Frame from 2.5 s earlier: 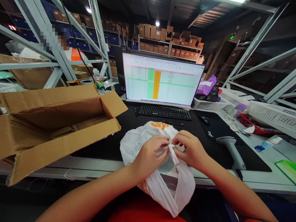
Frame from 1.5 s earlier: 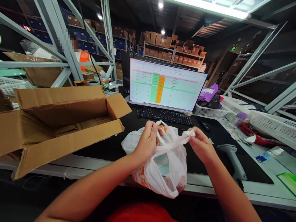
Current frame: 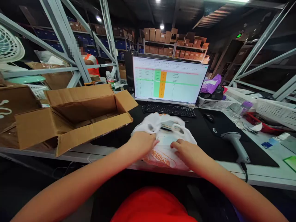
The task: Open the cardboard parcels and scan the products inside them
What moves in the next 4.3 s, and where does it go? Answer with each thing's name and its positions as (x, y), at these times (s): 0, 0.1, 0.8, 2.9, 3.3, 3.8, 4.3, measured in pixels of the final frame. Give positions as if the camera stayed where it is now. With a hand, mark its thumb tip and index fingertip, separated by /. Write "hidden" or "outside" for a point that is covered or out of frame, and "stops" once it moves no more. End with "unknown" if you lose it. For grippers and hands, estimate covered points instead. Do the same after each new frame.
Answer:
white plastic bag with orange print: (164, 142) (162, 146) (163, 140) (163, 140) (163, 140) (163, 140) (152, 165)
light blue product box: (181, 146) (181, 146) (171, 151) (211, 137) stops
clear oval pouch with blue trim: hidden hidden hidden hidden (201, 127) (178, 119) (182, 123)
white sachets with a small tube: hidden hidden hidden hidden (148, 134) (144, 79) (162, 111)
left hand: (156, 143)/(154, 140) (144, 145)/(145, 136) (153, 165)/(157, 139) unknown
right hand: (179, 155)/(173, 152) (177, 156)/(175, 145) (182, 173)/(180, 143) (171, 140)/(167, 133) (212, 110)/(201, 102) (185, 116)/(185, 113) (174, 177)/(169, 143)

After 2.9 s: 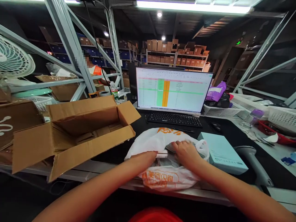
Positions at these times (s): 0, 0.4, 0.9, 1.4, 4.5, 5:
white plastic bag with orange print: (166, 159) (166, 159) (166, 159) (157, 190) hidden hidden
clear oval pouch with blue trim: hidden (211, 142) (183, 130) (187, 134) stops
white sachets with a small tube: hidden (152, 150) (148, 91) (167, 122) (146, 142) (146, 142)
right hand: (177, 155)/(173, 147) (226, 126)/(211, 116) (192, 127)/(192, 124) (182, 201)/(175, 159) unknown

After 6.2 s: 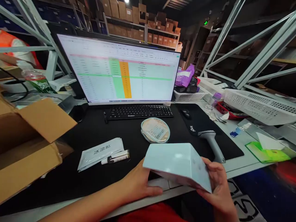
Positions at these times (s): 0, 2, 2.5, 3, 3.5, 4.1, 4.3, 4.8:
light blue product box: (178, 165) (134, 137) (129, 141) (153, 172) (148, 179) (154, 171) stops
clear oval pouch with blue trim: (155, 130) (155, 130) (155, 130) (155, 130) (155, 130) (154, 131) (149, 132) (138, 135)
gray barcode scanner: (212, 143) hidden hidden (207, 139) (206, 137) (205, 140) stops
left hand: (159, 193)/(161, 155) (131, 149)/(120, 136) (132, 149)/(122, 136) (152, 171)/(149, 167) (150, 168)/(145, 174) (139, 155)/(142, 151) (135, 149)/(133, 136) (125, 136)/(120, 129)

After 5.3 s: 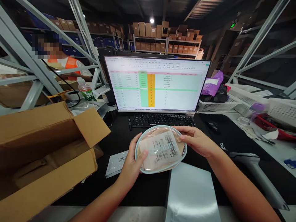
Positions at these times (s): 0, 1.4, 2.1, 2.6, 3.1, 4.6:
clear oval pouch with blue trim: (160, 149) (154, 163) (153, 163) (156, 167) (157, 148) (152, 159)
left hand: (146, 148)/(140, 135) (141, 151)/(136, 147) (146, 148)/(144, 138) unknown
right hand: (178, 137)/(171, 129) (176, 166)/(180, 161) (171, 175)/(166, 179) (178, 170)/(168, 160) (169, 161)/(167, 140) (178, 159)/(163, 134)

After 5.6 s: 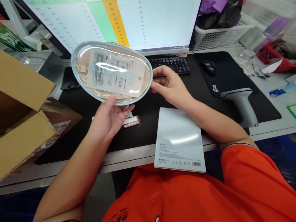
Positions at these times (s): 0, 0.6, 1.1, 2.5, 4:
clear oval pouch with blue trim: (112, 73) (104, 77) (119, 83) (140, 79) (117, 105)
left hand: (116, 93)/(120, 89) (138, 105)/(123, 83) unknown
right hand: (145, 85)/(150, 75) (144, 109)/(141, 102) (147, 93)/(145, 75) (150, 73)/(148, 67) (146, 128)/(135, 80)

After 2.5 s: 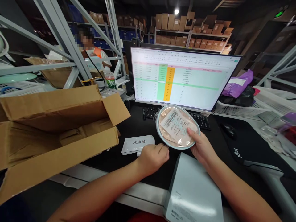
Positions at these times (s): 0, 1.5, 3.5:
clear oval pouch with blue trim: (178, 127) (167, 142) (167, 139)
left hand: (166, 147)/(163, 152) (143, 133)/(149, 118) (159, 159)/(145, 120)
right hand: (187, 127)/(184, 121) (185, 166)/(179, 130) (182, 130)/(169, 141)

